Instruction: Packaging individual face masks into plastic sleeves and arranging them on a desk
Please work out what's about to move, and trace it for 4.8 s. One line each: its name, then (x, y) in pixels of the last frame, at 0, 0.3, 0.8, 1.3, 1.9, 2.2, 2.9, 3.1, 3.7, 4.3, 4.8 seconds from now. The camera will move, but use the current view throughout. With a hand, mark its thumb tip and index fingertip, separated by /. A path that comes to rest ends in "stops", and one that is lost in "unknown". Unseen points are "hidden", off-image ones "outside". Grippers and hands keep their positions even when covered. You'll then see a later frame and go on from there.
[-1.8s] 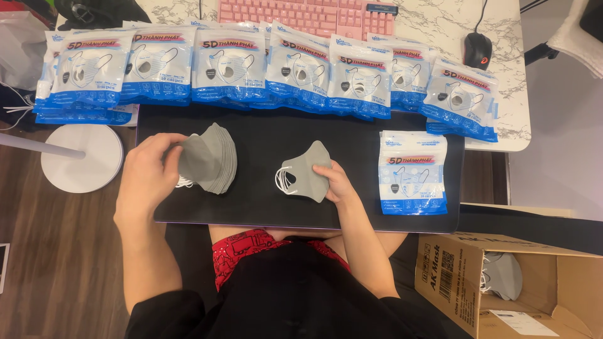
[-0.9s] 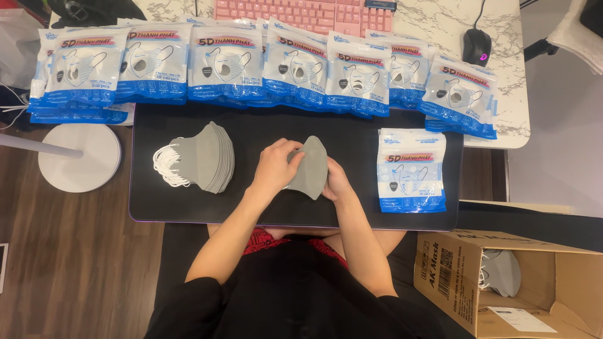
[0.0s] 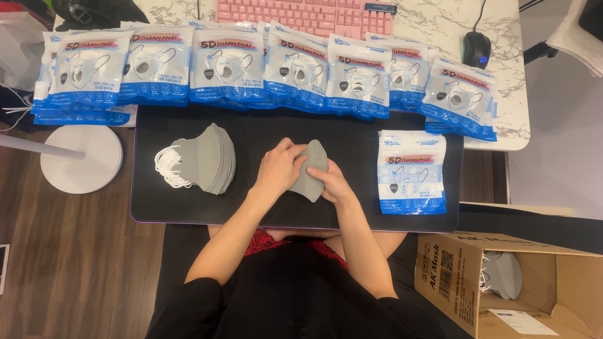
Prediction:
grey face mask: (198, 158) (198, 158) (198, 158) (198, 158) (198, 158) (198, 158) (199, 158) (198, 158) (268, 168) (309, 170) hidden
left hand: (303, 156)/(305, 148) (303, 158)/(305, 149) (262, 143)/(261, 131) (207, 148)/(202, 131) (212, 147)/(200, 132) (212, 147)/(201, 132) (207, 145)/(194, 139) (192, 141)/(192, 132) (267, 151)/(264, 137) (305, 155)/(307, 148) (306, 158)/(304, 148)
right hand: (307, 169)/(306, 159) (307, 169)/(307, 160) (310, 167)/(306, 158) (310, 168)/(305, 159) (310, 169)/(305, 160) (310, 168)/(305, 159) (310, 169)/(305, 160) (310, 169)/(305, 161) (310, 168)/(305, 159) (331, 149)/(308, 152) (307, 170)/(305, 161)

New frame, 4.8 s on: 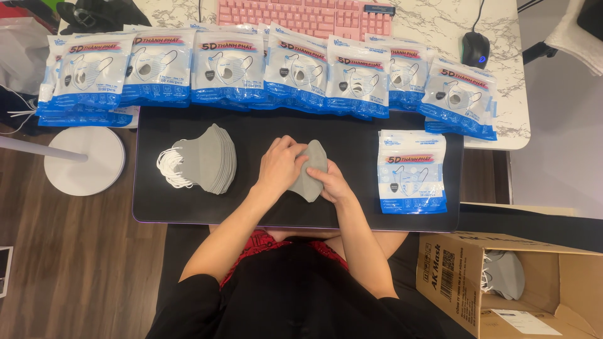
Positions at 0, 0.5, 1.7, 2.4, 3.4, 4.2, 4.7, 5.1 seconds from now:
grey face mask: (199, 158) (199, 158) (199, 158) (199, 159) (238, 163) (309, 171) hidden hidden
left hand: (305, 157)/(304, 148) (305, 158)/(305, 149) (180, 147)/(180, 136) (216, 152)/(200, 135) (228, 145)/(229, 144) (304, 153)/(303, 150) (316, 157)/(321, 139) (316, 164)/(319, 144)
right hand: (307, 169)/(305, 160) (307, 168)/(306, 160) (308, 169)/(304, 160) (308, 168)/(304, 160) (308, 167)/(306, 156) (328, 150)/(309, 150) (303, 170)/(304, 163) (305, 168)/(304, 163)

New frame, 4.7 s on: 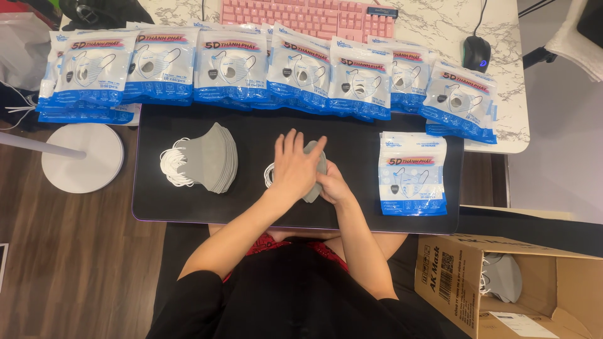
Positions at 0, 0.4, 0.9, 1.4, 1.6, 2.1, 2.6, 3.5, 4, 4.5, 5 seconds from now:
grey face mask: (202, 157) (202, 157) (202, 157) (202, 157) (202, 157) (202, 157) (202, 158) (249, 166) (307, 172) (310, 171) hidden
left hand: (318, 158)/(323, 140) (317, 165)/(320, 145) (320, 160)/(324, 139) (209, 141)/(214, 125) (207, 153)/(204, 135) (210, 153)/(202, 137) (209, 151)/(201, 134) (247, 149)/(241, 150) (304, 154)/(306, 150) (306, 153)/(304, 152) (299, 153)/(296, 149)
right hand: (304, 171)/(305, 164) (305, 169)/(305, 164) (307, 169)/(306, 164) (310, 171)/(307, 160) (309, 171)/(306, 161) (306, 171)/(305, 162) (307, 171)/(306, 162) (308, 171)/(306, 161) (309, 172)/(309, 166) (315, 164)/(306, 159) (309, 170)/(308, 162)

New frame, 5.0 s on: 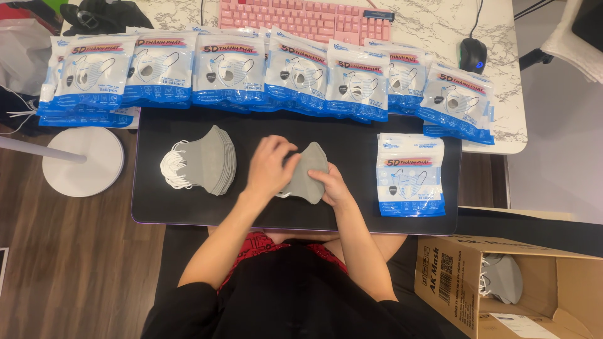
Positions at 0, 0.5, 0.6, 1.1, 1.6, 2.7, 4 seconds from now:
grey face mask: (202, 160) (202, 160) (202, 160) (202, 160) (202, 161) (196, 164) (309, 173)
left hand: (297, 155)/(294, 151) (205, 148)/(206, 133) (209, 150)/(206, 135) (210, 149)/(203, 136) (205, 147)/(200, 147) (189, 151)/(194, 140) (300, 159)/(301, 151)
right hand: (307, 171)/(306, 164) (308, 171)/(306, 163) (309, 171)/(307, 164) (308, 171)/(307, 163) (307, 171)/(305, 162) (307, 171)/(305, 164) (315, 162)/(306, 160)

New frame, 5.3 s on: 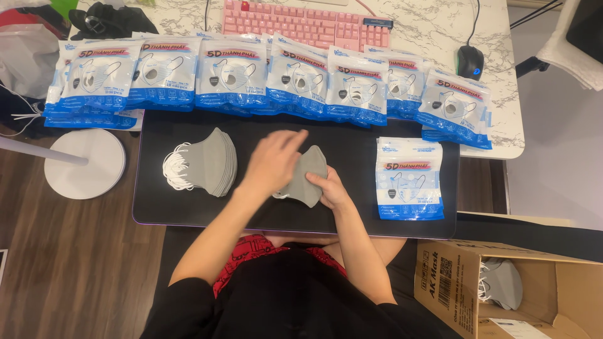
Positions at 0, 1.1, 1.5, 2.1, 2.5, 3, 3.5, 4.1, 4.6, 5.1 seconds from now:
bunch of grey face masks: (304, 177) (300, 177) (301, 177) (309, 175) (307, 178) (308, 177) (306, 178) (297, 173) (300, 172) (317, 168)
grey face mask: (203, 162) (204, 162) (203, 162) (294, 182) (306, 174) hidden hidden hidden hidden hidden
blue and white plastic mask sleeve: (409, 179) (409, 179) (409, 179) (409, 179) (409, 179) (409, 179) (409, 179) (409, 179) (410, 176) (332, 187)
left hand: (296, 153)/(305, 132) (210, 151)/(203, 145) (198, 148)/(194, 152) (290, 165)/(297, 153) (298, 159)/(302, 152) (299, 162)/(299, 156) (308, 165)/(321, 142) (338, 173)/(351, 144) (386, 179)/(381, 169) (334, 153)/(340, 157)
right hand: (306, 174)/(305, 167) (305, 175)/(304, 166) (305, 174)/(304, 166) (305, 176)/(304, 168) (310, 174)/(308, 168) (305, 176)/(306, 167) (302, 177)/(305, 168) (305, 171)/(307, 165) (316, 169)/(318, 166) (310, 169)/(314, 167)

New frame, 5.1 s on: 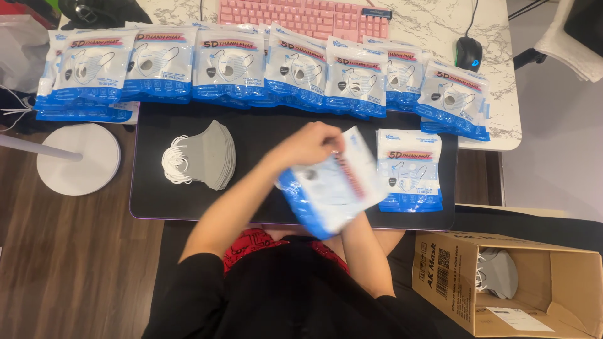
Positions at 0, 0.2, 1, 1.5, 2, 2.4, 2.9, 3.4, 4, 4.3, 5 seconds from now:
bunch of grey face masks: (316, 162) (322, 161) (312, 175) (324, 180) (322, 177) (323, 177) (320, 175) (305, 159) (295, 165) (296, 175) (303, 179)
blue and white plastic mask sleeve: (333, 181) (297, 176) (279, 152) (268, 151) (279, 155) (288, 150) (287, 157) (302, 156) (292, 165) (295, 174) (301, 178)
left hand: (334, 147)/(340, 151) (304, 149)/(308, 150) (303, 172)/(308, 158) (296, 165)/(299, 161) (304, 177)/(314, 156) (308, 182)/(321, 162) (311, 183)/(316, 161) (313, 191)/(324, 169) (309, 195)/(324, 170) (321, 215)/(336, 192) (279, 179)/(285, 178)
right hand: (310, 163)/(313, 162) (308, 165)/(312, 163) (299, 173)/(305, 170) (323, 180)/(326, 163) (303, 175)/(319, 165) (311, 176)/(320, 175) (309, 180)/(320, 176) (312, 179)/(311, 180) (310, 181)/(314, 177) (307, 187)/(313, 183) (322, 187)/(320, 183)

